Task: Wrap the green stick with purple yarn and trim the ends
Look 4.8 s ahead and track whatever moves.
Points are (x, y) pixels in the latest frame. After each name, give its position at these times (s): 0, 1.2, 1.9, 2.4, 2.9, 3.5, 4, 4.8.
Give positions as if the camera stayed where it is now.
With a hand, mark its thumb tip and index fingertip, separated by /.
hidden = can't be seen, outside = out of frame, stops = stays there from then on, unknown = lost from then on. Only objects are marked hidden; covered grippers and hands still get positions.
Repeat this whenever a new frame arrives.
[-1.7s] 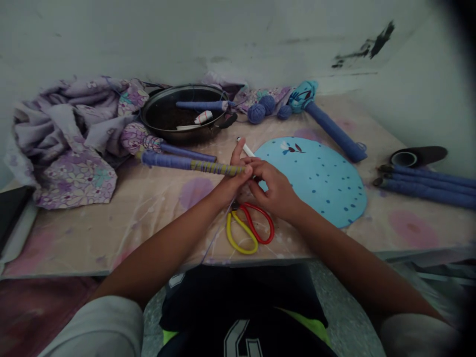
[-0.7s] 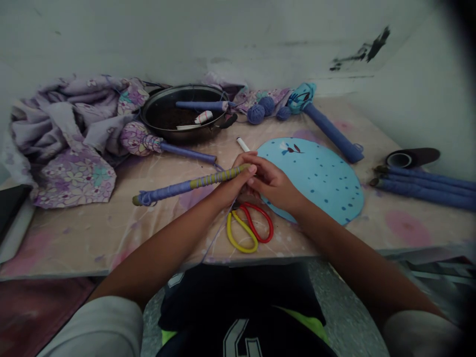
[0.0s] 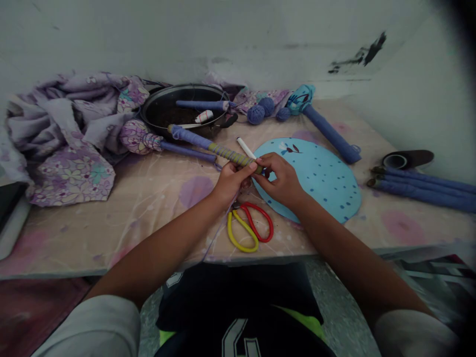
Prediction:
green stick partly wrapped in purple yarn: (217, 150) (210, 164) (216, 129) (216, 136) (212, 156) (224, 139) (223, 132) (223, 123)
left hand: (258, 163)/(251, 170) (256, 167)/(245, 160) (256, 161)/(260, 168) (253, 166)/(256, 159) unknown
right hand: (254, 175)/(253, 168) (260, 172)/(257, 165) (265, 167)/(267, 155) (266, 167)/(268, 155) (263, 171)/(264, 165) (259, 166)/(256, 163) (255, 168)/(250, 157) (253, 170)/(246, 152)

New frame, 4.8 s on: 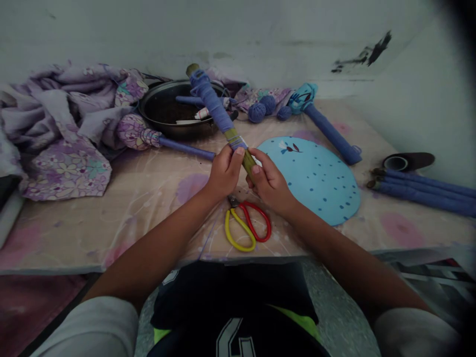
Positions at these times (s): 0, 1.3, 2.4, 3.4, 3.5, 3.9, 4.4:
green stick partly wrapped in purple yarn: (222, 119) (221, 146) (226, 152) (223, 149) (225, 147) (219, 154) (220, 153)
left hand: (243, 147)/(243, 158) (247, 150)/(243, 167) (237, 143)/(235, 161) (244, 148)/(241, 162) (241, 147)/(238, 164) (250, 155)/(245, 157) (246, 151)/(239, 160)
right hand: (253, 168)/(246, 150) (252, 170)/(257, 164) (255, 170)/(264, 166) (256, 167)/(265, 163) (258, 163)/(263, 160) (255, 169)/(261, 159) (264, 157)/(262, 160)

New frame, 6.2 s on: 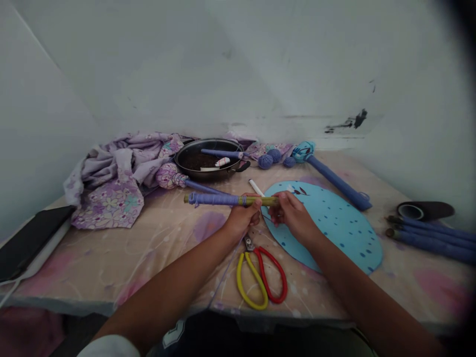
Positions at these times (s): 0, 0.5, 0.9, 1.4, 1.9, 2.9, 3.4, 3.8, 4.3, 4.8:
green stick partly wrapped in purple yarn: (232, 200) (227, 206) (227, 206) (227, 205) (226, 207) (228, 203) (225, 201) (222, 198) (225, 203) (227, 203)
left hand: (263, 200)/(258, 200) (264, 202)/(259, 199) (266, 205)/(263, 200) (268, 206)/(264, 202) (269, 208)/(265, 200) (268, 207)/(267, 201) (267, 203)/(264, 200) (263, 199)/(262, 198) (267, 202)/(264, 201) (268, 205)/(264, 199)
right hand: (276, 196)/(274, 202) (271, 201)/(272, 202) (273, 199)/(272, 201) (271, 203)/(271, 203) (270, 206)/(274, 203) (276, 198)/(270, 204) (272, 203)/(271, 204) (265, 212)/(266, 205) (265, 211)/(267, 208) (269, 209)/(271, 205)

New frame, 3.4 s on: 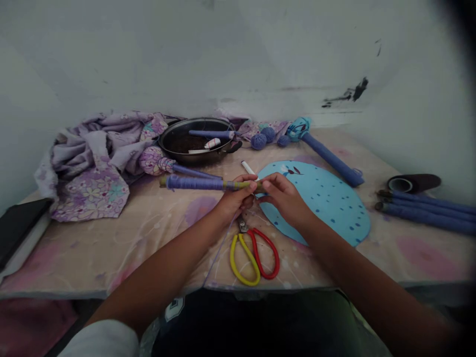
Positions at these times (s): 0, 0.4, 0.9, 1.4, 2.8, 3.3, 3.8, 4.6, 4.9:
green stick partly wrapped in purple yarn: (214, 184) (211, 181) (214, 186) (216, 186) (231, 166) (224, 171) (225, 171) (230, 171) (227, 168)
left hand: (258, 184)/(256, 181) (254, 180)/(253, 179) (258, 182)/(256, 182) (260, 186)/(256, 180) (257, 180)/(253, 185) (249, 177)/(242, 180) (242, 176)/(236, 174) (247, 173)/(247, 186) (248, 173)/(242, 186)
right hand: (263, 183)/(263, 185) (256, 193)/(257, 186) (257, 192)/(259, 189) (261, 189)/(262, 185) (252, 201)/(254, 202) (257, 201)/(256, 197) (261, 200)/(259, 196) (263, 194)/(266, 189) (264, 189)/(267, 183)

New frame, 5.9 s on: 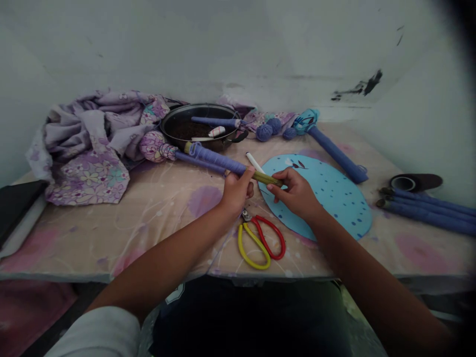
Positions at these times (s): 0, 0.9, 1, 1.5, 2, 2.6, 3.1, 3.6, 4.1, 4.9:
green stick partly wrapped in purple yarn: (233, 167) (229, 166) (226, 169) (227, 170) (225, 171) (226, 169) (225, 172) (223, 171) (223, 172) (230, 170)
left hand: (256, 166)/(249, 177) (259, 169)/(248, 172) (258, 169)/(248, 170) (260, 168)/(250, 173) (259, 166)/(250, 172) (258, 167)/(248, 172) (265, 176)/(255, 174) (264, 173)/(252, 174) (264, 175)/(257, 173) (262, 171)/(255, 173)

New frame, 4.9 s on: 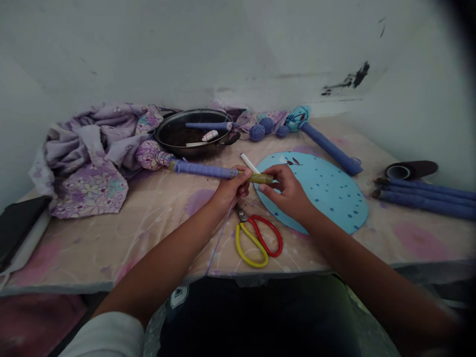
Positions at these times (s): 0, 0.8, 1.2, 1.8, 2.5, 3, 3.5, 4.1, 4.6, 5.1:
left hand: (253, 171)/(247, 174) (256, 175)/(250, 175) (254, 172)/(249, 174) (259, 177)/(255, 178) (258, 179)/(256, 176) (258, 179)/(255, 177) (260, 182)/(256, 177) (259, 179)/(257, 174) (258, 177)/(257, 174) (260, 181)/(260, 174)
right hand: (262, 184)/(265, 177) (268, 176)/(267, 174) (266, 174)/(266, 182) (261, 182)/(260, 187) (262, 186)/(265, 182) (259, 190)/(258, 175) (257, 195)/(258, 189) (261, 187)/(265, 178) (260, 190)/(262, 181) (260, 188)/(265, 183)

